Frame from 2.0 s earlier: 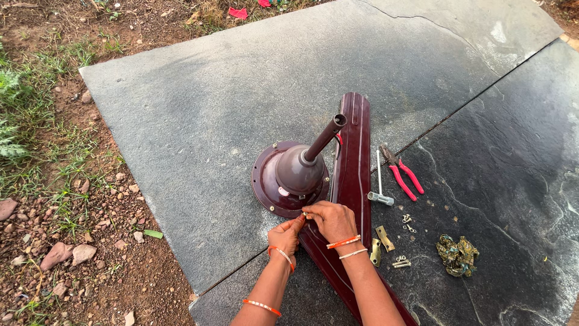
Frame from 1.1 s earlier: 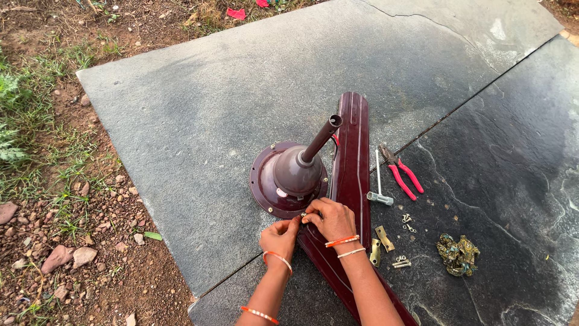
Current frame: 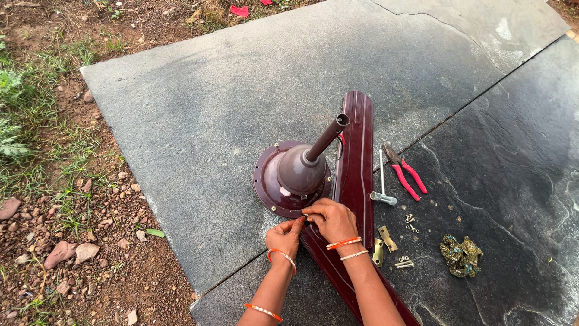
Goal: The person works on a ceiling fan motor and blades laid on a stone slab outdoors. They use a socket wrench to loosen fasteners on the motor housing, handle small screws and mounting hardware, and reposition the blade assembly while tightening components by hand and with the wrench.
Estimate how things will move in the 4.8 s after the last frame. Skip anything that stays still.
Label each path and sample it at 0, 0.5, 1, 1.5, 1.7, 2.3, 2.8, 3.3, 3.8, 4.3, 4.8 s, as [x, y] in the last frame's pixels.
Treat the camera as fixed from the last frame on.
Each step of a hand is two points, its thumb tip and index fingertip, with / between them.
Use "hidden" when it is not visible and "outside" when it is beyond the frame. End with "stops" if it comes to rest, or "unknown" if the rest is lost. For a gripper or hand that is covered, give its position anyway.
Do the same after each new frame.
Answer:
maroon fan blade: [352, 276] [352, 276] [352, 276] [352, 276] [352, 276] [352, 276] [352, 276] [354, 276] [352, 275] [338, 277] [341, 278]
left hand: [302, 217]/[302, 220] [302, 216]/[302, 220] [303, 216]/[302, 220] [303, 216]/[303, 220] [302, 217]/[303, 221] [303, 214]/[305, 217] [313, 228]/[314, 222] [313, 224]/[311, 219] [309, 226]/[308, 220] [279, 201]/[266, 200] [275, 202]/[268, 197]
right hand: [308, 216]/[306, 209] [308, 216]/[307, 209] [308, 217]/[306, 210] [309, 217]/[307, 208] [308, 218]/[307, 210] [306, 215]/[307, 209] [310, 216]/[310, 211] [317, 211]/[319, 205] [338, 209]/[341, 205] [338, 211]/[341, 208] [335, 216]/[336, 206]

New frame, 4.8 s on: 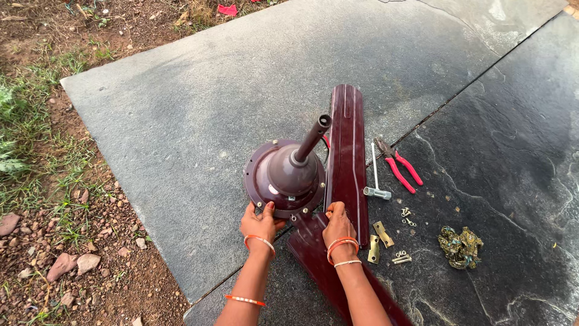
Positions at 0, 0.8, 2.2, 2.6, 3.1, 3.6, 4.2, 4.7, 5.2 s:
maroon fan blade: [340, 276] [329, 277] stops
right hand: [333, 213]/[333, 203] [328, 223]/[334, 209] [327, 213]/[333, 207] [327, 205]/[333, 202] [301, 215]/[302, 210] [303, 215]/[301, 212] [300, 214]/[298, 211] [293, 217]/[301, 209] [299, 217]/[300, 210]

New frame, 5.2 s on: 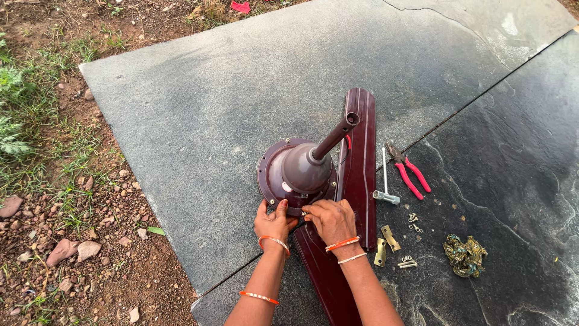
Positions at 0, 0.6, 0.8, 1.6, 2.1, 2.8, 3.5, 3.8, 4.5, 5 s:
silver T-shaped socket wrench: [386, 191] [386, 191] [386, 191] [386, 191] [386, 191] [386, 191] [386, 188] [396, 197] [363, 217] [356, 208]
left hand: [284, 200]/[271, 194] [286, 205]/[270, 201] [284, 212]/[271, 211] [303, 212]/[293, 207] [302, 212]/[293, 207] [302, 213]/[292, 207] [300, 213]/[289, 207] [301, 213]/[290, 207] [304, 209]/[293, 204] [307, 210]/[296, 205]
right hand: [304, 216]/[306, 209] [303, 217]/[305, 208] [301, 216]/[306, 209] [307, 217]/[308, 209] [304, 216]/[310, 209] [313, 213]/[316, 204] [373, 176]/[384, 177] [386, 185]/[393, 184] [360, 221]/[355, 212] [353, 211]/[348, 204]

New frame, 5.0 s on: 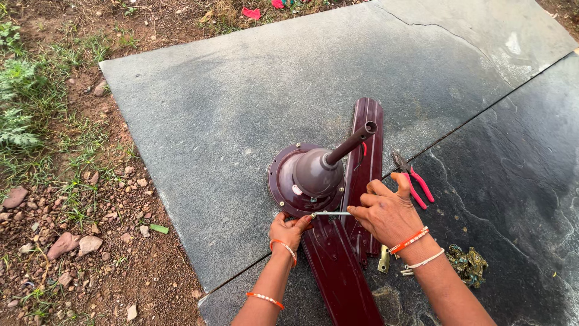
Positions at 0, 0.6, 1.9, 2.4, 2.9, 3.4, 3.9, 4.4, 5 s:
silver T-shaped socket wrench: [362, 214] [360, 214] [356, 216] [367, 218] [355, 210] [353, 214] [349, 215] [340, 215] [337, 214]
left hand: [310, 215]/[300, 209] [311, 215]/[300, 209] [321, 219]/[321, 212] [319, 218]/[319, 213] [311, 223]/[308, 208] stops
right hand: [357, 217]/[353, 210] [356, 216]/[351, 211] [353, 215]/[354, 215] [369, 253]/[355, 186] [358, 238]/[343, 201] [357, 242]/[339, 204] [353, 246]/[343, 203] [333, 233]/[347, 204] [327, 206]/[323, 182]

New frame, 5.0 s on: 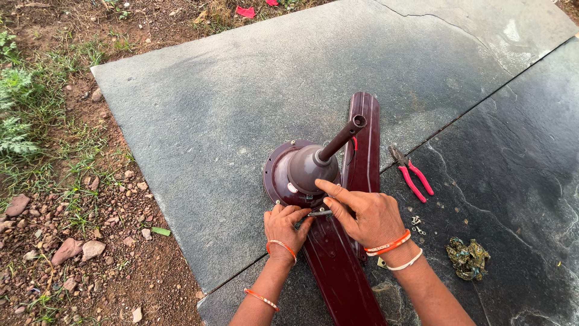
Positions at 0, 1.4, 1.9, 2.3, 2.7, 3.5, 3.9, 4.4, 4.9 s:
right hand: [324, 203]/[319, 179] [318, 232]/[325, 200] [320, 211]/[338, 199] [325, 199]/[343, 198] [332, 204]/[347, 196] [329, 213]/[342, 199] stops

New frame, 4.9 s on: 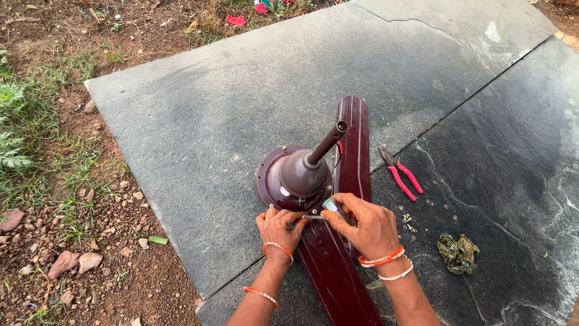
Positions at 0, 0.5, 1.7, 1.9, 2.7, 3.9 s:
silver T-shaped socket wrench: [335, 214] [330, 211] [327, 204] [328, 204] [326, 207] [324, 210]
right hand: [324, 214]/[336, 199] [319, 217]/[328, 199] [331, 215]/[331, 184] [337, 215]/[326, 187] [323, 221]/[317, 202] [315, 217]/[322, 183]

